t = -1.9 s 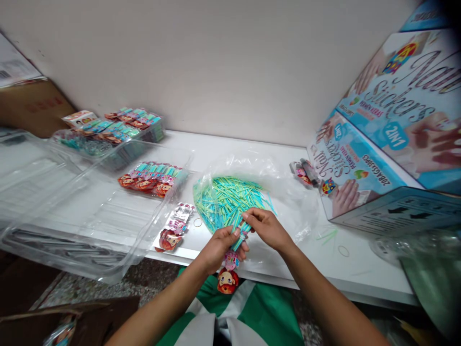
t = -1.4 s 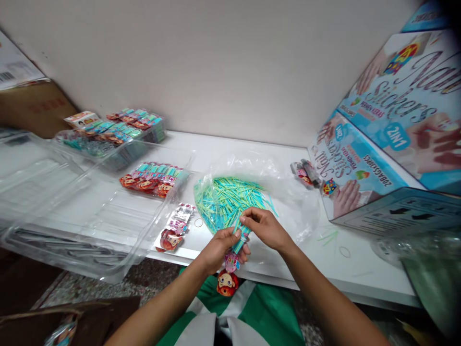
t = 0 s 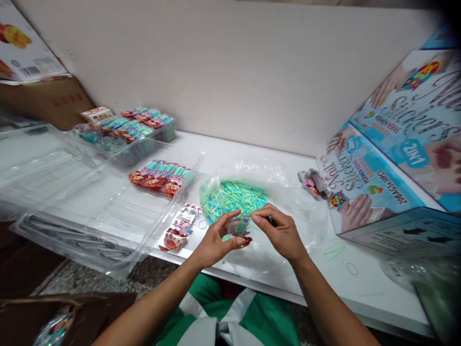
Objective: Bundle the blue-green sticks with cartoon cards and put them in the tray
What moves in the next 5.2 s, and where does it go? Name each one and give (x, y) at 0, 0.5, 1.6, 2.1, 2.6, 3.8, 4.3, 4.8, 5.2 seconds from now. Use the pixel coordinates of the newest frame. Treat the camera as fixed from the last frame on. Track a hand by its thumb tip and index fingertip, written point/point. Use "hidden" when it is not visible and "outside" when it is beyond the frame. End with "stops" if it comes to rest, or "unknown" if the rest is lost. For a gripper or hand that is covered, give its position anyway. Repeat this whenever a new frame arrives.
cartoon card packet with blue-green sticks: (239, 230) (237, 229) (236, 245) (187, 199) (134, 157) hidden hidden hidden hidden
cartoon girl card packet: (181, 227) (181, 227) (181, 227) (181, 227) (181, 227) (183, 223) (230, 246) stops
left hand: (245, 240)/(241, 213) (241, 233)/(242, 224) (239, 236)/(242, 236) (192, 197)/(187, 182) (138, 150)/(115, 140) (193, 217)/(195, 213) (238, 225)/(237, 233) stops
right hand: (254, 219)/(250, 220) (251, 218)/(247, 221) (243, 221)/(236, 222) (259, 208)/(256, 200) (265, 212)/(261, 210) (261, 227)/(256, 226) (244, 232)/(243, 238) (270, 212)/(273, 209) (262, 213)/(263, 209)

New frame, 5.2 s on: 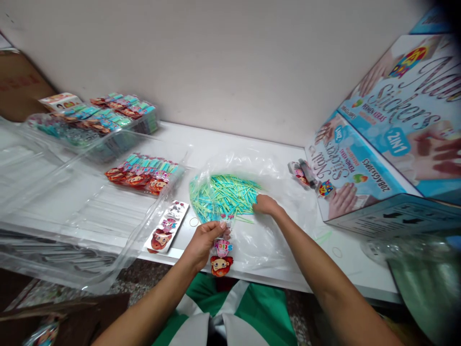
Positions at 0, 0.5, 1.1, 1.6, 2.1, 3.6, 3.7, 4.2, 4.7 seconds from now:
cartoon girl card packet: (223, 248) (220, 235) (259, 198) (239, 206) (236, 218) (237, 230) (237, 231) (234, 226) (236, 231)
small bunch of blue-green sticks: hidden (259, 202) (258, 209) (262, 209) (263, 207) (253, 210) (252, 211) (248, 217) (248, 220)
left hand: (227, 223)/(227, 230) (223, 212)/(224, 217) (267, 189)/(267, 193) (241, 193)/(237, 195) (241, 207)/(242, 206) (247, 219)/(247, 221) (245, 219)/(246, 221) (242, 225)/(243, 228) (243, 232)/(246, 233)
right hand: (253, 206)/(255, 203) (256, 203)/(257, 207) (253, 212)/(247, 211) (261, 210)/(256, 211) (263, 209)/(256, 207) (251, 212)/(253, 219) (249, 213)/(251, 220) (249, 228)/(240, 213) (249, 226)/(254, 230)

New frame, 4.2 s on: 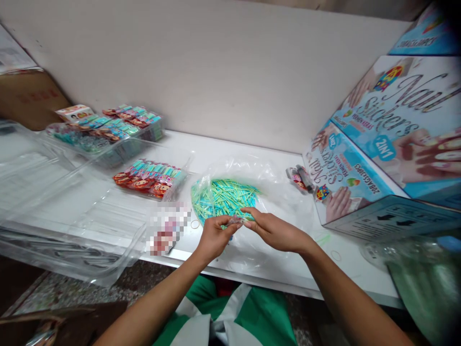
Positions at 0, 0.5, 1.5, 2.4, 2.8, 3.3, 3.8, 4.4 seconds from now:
cartoon girl card packet: (233, 224) (235, 228) (239, 235) (235, 258) (234, 254) (237, 248) (237, 250) (239, 252)
small bunch of blue-green sticks: (246, 215) (247, 219) (243, 229) (237, 228) stops
left hand: (241, 223)/(242, 227) (242, 229)/(244, 232) (236, 233)/(241, 232) (247, 234)/(247, 238) (240, 229)/(242, 236) (241, 229)/(242, 238) (241, 229)/(243, 238) (243, 231)/(245, 236)
right hand: (247, 225)/(239, 212) (247, 224)/(252, 229) (249, 243)/(238, 212) (236, 213)/(233, 218) (244, 224)/(242, 227) (246, 221)/(243, 224) stops

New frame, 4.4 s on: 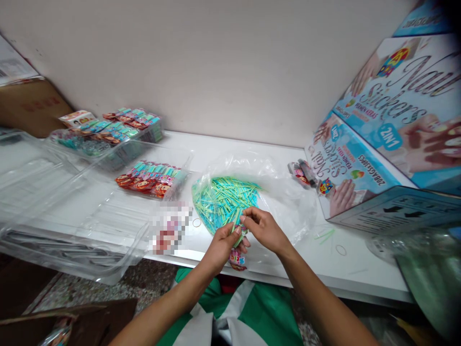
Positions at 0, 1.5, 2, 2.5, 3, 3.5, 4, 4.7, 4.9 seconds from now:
cartoon girl card packet: (238, 249) (223, 227) (201, 212) (162, 179) hidden hidden hidden hidden hidden
cartoon girl card packet: (171, 232) (171, 232) (171, 232) (171, 232) (171, 230) (171, 228) (172, 220) (210, 232) (221, 239)
small bunch of blue-green sticks: (237, 228) (223, 222) (202, 207) (166, 174) hidden hidden hidden hidden hidden
left hand: (243, 227)/(245, 233) (226, 227)/(228, 206) (202, 216)/(204, 212) (165, 168)/(155, 159) (194, 215)/(193, 211) (184, 220)/(186, 220) (181, 210)/(182, 209) (208, 211)/(205, 214) (223, 219)/(225, 220)
right hand: (244, 219)/(242, 220) (239, 222)/(238, 200) (242, 211)/(242, 193) (246, 210)/(245, 201) (243, 217)/(239, 212) (253, 222)/(248, 218) (236, 223)/(232, 223) (220, 225)/(219, 223) (228, 231)/(229, 238)

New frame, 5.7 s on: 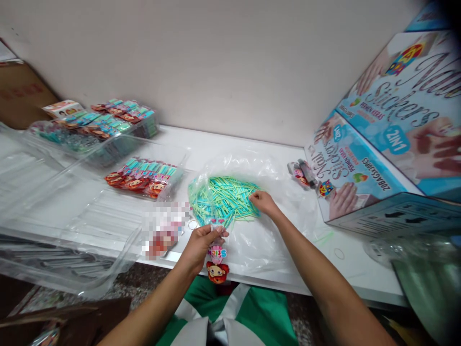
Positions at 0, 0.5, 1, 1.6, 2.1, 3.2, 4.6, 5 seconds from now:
cartoon girl card packet: (218, 254) (216, 254) (216, 252) (224, 254) (226, 254) (224, 254) (226, 243) (226, 258)
small bunch of blue-green sticks: hidden hidden (253, 194) (273, 201) (264, 201) (268, 201) (231, 230) (233, 236)
left hand: (223, 228)/(225, 232) (222, 229)/(224, 233) (223, 228)/(225, 232) (230, 229)/(231, 232) (230, 229)/(232, 232) (228, 230)/(230, 233) (231, 245)/(234, 243) (236, 244)/(236, 250)
right hand: (252, 199)/(252, 204) (241, 195)/(243, 193) (246, 195)/(247, 194) (270, 200)/(267, 202) (262, 200)/(263, 203) (267, 200)/(265, 204) (247, 243)/(223, 223) (228, 230)/(231, 231)

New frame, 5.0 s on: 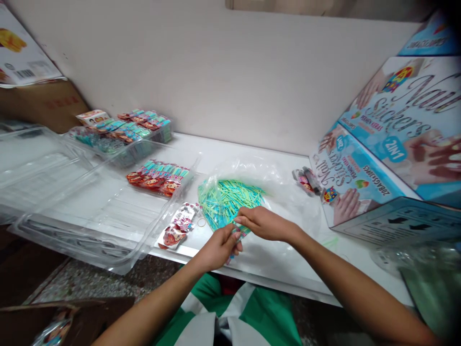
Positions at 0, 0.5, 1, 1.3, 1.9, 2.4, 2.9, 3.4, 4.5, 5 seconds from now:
cartoon girl card packet: (235, 242) (236, 243) (244, 244) (246, 245) (247, 246) (247, 247) (247, 248) (246, 247) (234, 227) (188, 181)
small bunch of blue-green sticks: (241, 228) (238, 223) (244, 222) (246, 225) (248, 226) (248, 227) (249, 229) (248, 230) (233, 225) (189, 175)
left hand: (243, 233)/(243, 240) (243, 227)/(243, 234) (250, 226)/(250, 234) (251, 227)/(251, 235) (254, 229)/(253, 238) (252, 229)/(252, 237) (253, 230)/(253, 239) (251, 230)/(253, 240) (239, 234)/(238, 212) (191, 187)/(187, 179)
right hand: (236, 222)/(238, 224) (246, 218)/(244, 222) (252, 220)/(249, 220) (253, 221)/(251, 222) (253, 219)/(252, 221) (254, 220)/(249, 222) (252, 219)/(251, 223) (251, 220)/(248, 214) (248, 222)/(250, 200) (264, 204)/(265, 191)

